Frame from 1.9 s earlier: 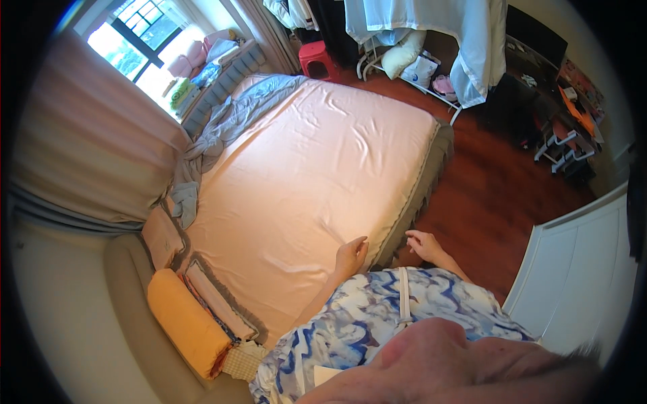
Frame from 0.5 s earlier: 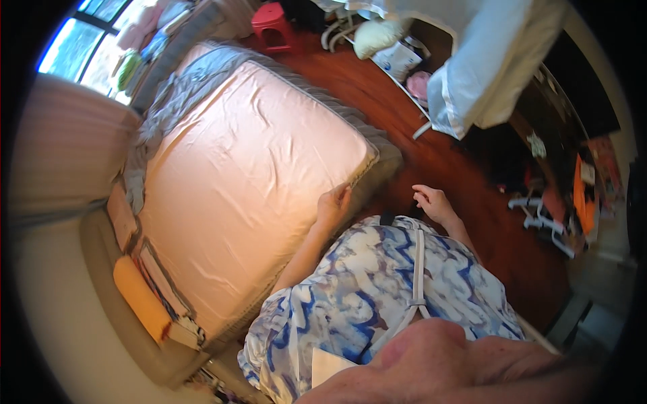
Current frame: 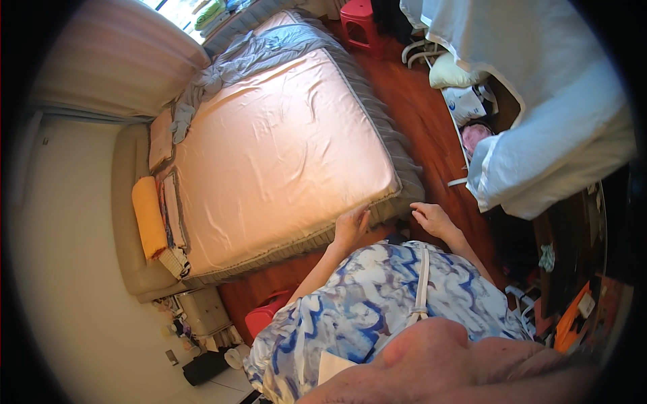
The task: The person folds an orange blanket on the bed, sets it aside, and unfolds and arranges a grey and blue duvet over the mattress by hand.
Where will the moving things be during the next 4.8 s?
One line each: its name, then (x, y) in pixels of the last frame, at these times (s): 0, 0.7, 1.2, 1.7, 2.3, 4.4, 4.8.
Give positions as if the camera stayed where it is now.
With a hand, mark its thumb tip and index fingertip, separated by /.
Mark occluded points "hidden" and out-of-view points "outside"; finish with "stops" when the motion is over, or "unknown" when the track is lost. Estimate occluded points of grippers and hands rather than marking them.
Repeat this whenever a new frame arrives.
grey and blue duvet: (241, 63) (241, 63) (241, 63) (241, 63) (241, 63) (260, 54) (252, 39)
left hand: (367, 213)/(366, 206) (337, 164)/(331, 160) (361, 72)/(354, 68) (347, 72)/(340, 73) (318, 46)/(312, 47) (293, 31)/(292, 38) (291, 17)/(273, 23)
right hand: (415, 213)/(413, 206) (382, 129)/(379, 127) (395, 56)/(391, 58) (376, 45)/(372, 47) (344, 25)/(341, 27) (290, 29)/(288, 31) (296, 8)/(301, 11)

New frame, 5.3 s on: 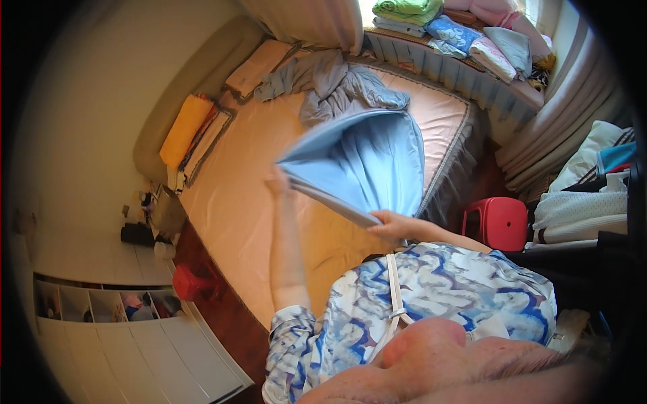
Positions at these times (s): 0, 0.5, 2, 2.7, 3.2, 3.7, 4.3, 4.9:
grey and blue duvet: (354, 141) (310, 181) (330, 201) (340, 183) (339, 174) (283, 194) (307, 238) (309, 238)
left hand: (273, 171)/(278, 174) (239, 321)/(239, 315) (267, 329)/(264, 333) (373, 202)/(365, 200) (283, 174)/(280, 173) (190, 366)/(199, 363) (230, 337)/(234, 332) (249, 345)/(254, 338)
right hand: (367, 234)/(364, 231) (354, 248)/(344, 243) (406, 251)/(411, 247) (412, 240)/(412, 241) (417, 230)/(417, 230) (484, 67)/(480, 61) (449, 143)/(445, 146) (376, 217)/(376, 211)

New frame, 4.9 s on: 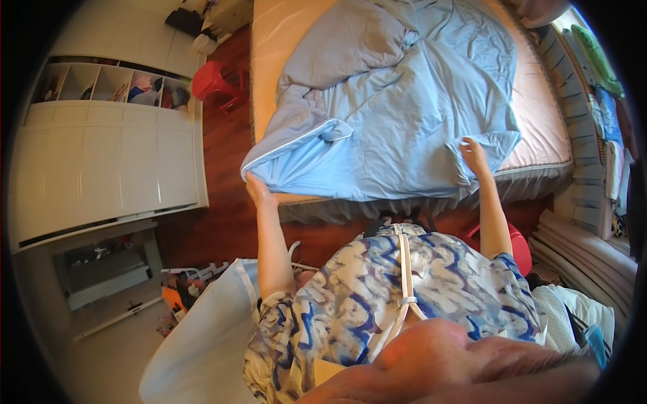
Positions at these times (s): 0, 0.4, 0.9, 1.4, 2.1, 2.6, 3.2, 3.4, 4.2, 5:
grey and blue duvet: (389, 106) (390, 108) (300, 113) (320, 113) (267, 116) (234, 124) (229, 112) (226, 107) (180, 123) (183, 69)
left hand: (246, 170)/(254, 165) (298, 189)/(303, 188) (266, 206)/(269, 193) (245, 192)/(254, 191) (209, 152)/(215, 147) (155, 152)/(161, 145) (182, 138)/(186, 130) (192, 123)/(198, 116) (116, 107)/(126, 101) (164, 71)/(169, 68)
right hand: (459, 144)/(462, 140) (363, 159)/(350, 175) (258, 147)/(254, 146) (248, 208)/(245, 207) (208, 188)/(208, 179) (219, 174)/(216, 166) (199, 173)/(204, 168) (199, 171)/(204, 169) (174, 164)/(180, 165) (188, 158)/(192, 155)

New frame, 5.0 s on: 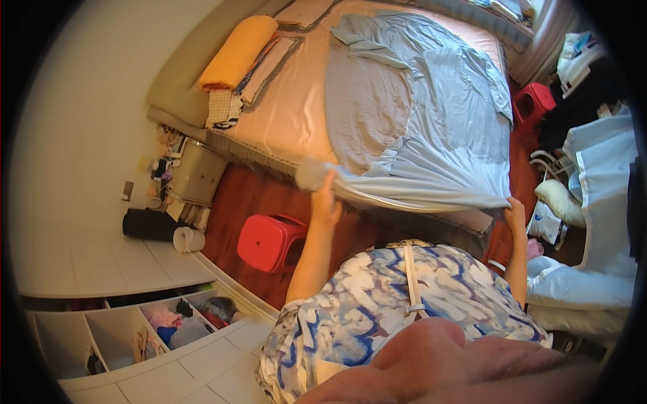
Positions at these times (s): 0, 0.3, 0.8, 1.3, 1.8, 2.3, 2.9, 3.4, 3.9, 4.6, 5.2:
grey and blue duvet: (417, 111) (421, 109) (417, 77) (379, 73) (361, 40) (322, 44) (357, 65) (367, 37) (351, 54) (330, 70) (324, 64)
left hand: (330, 171)/(329, 166) (406, 156)/(405, 152) (403, 141)/(395, 98) (369, 151)/(372, 150) (239, 36)/(242, 37) (188, 108)/(189, 109) (319, 140)/(318, 131) (270, 69)/(271, 61) (246, 103)/(247, 97) (267, 129)/(269, 126) (317, 114)/(327, 101)
right hand: (505, 207)/(502, 201) (435, 195)/(437, 165) (421, 136)/(418, 126) (528, 190)/(532, 180) (503, 151)/(500, 146) (477, 96)/(477, 91) (565, 205)/(562, 211) (547, 169)/(552, 163) (545, 150)/(549, 146) (386, 73)/(387, 72) (311, 93)/(312, 97)

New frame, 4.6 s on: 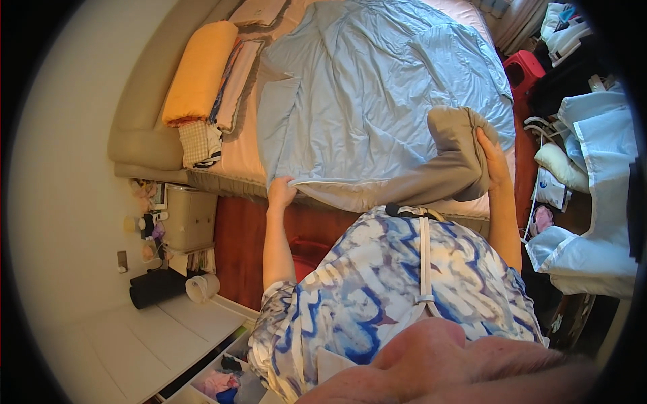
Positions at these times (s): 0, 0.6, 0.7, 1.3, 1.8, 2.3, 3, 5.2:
grey and blue duvet: (379, 106) (368, 95) (368, 91) (449, 76) (424, 96) (353, 68) (321, 96) outside
left hand: (292, 185)/(293, 179) (377, 173)/(381, 149) (375, 172)/(382, 157) (250, 130)/(230, 104) (177, 148)/(177, 146) (195, 136)/(198, 133) (261, 126)/(261, 124) outside
right hand: (480, 130)/(472, 121) (371, 150)/(365, 148) (373, 156)/(367, 151) (425, 149)/(422, 139) (442, 219)/(439, 216) (492, 150)/(493, 143) (387, 148)/(387, 143) (550, 100)/(556, 95)

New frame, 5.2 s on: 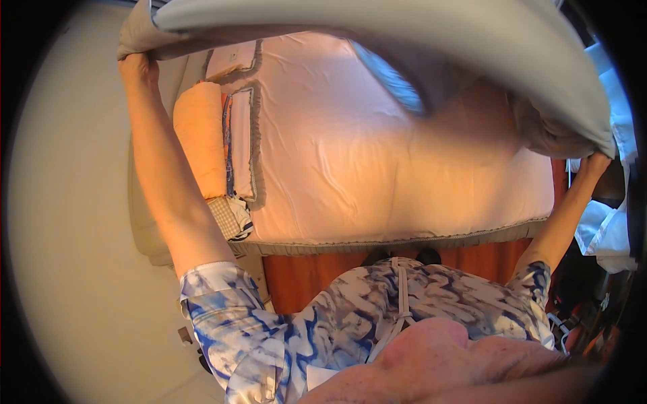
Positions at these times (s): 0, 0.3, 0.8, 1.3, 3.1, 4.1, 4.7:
grey and blue duvet: (420, 45) (361, 74) (328, 146) (297, 162) (537, 135) (471, 143) (519, 167)
left hand: (139, 36)/(135, 28) (128, 97)/(123, 94) (226, 237)/(229, 236) (182, 235)/(182, 231) (429, 222)/(432, 210) (417, 196)/(412, 185) (514, 240)/(513, 229)
right hand: (596, 133)/(601, 124) (496, 136)/(501, 126) (426, 178)/(415, 170) (428, 209)/(423, 209) (518, 191)/(507, 192) (522, 228)/(523, 226) (539, 260)/(539, 256)

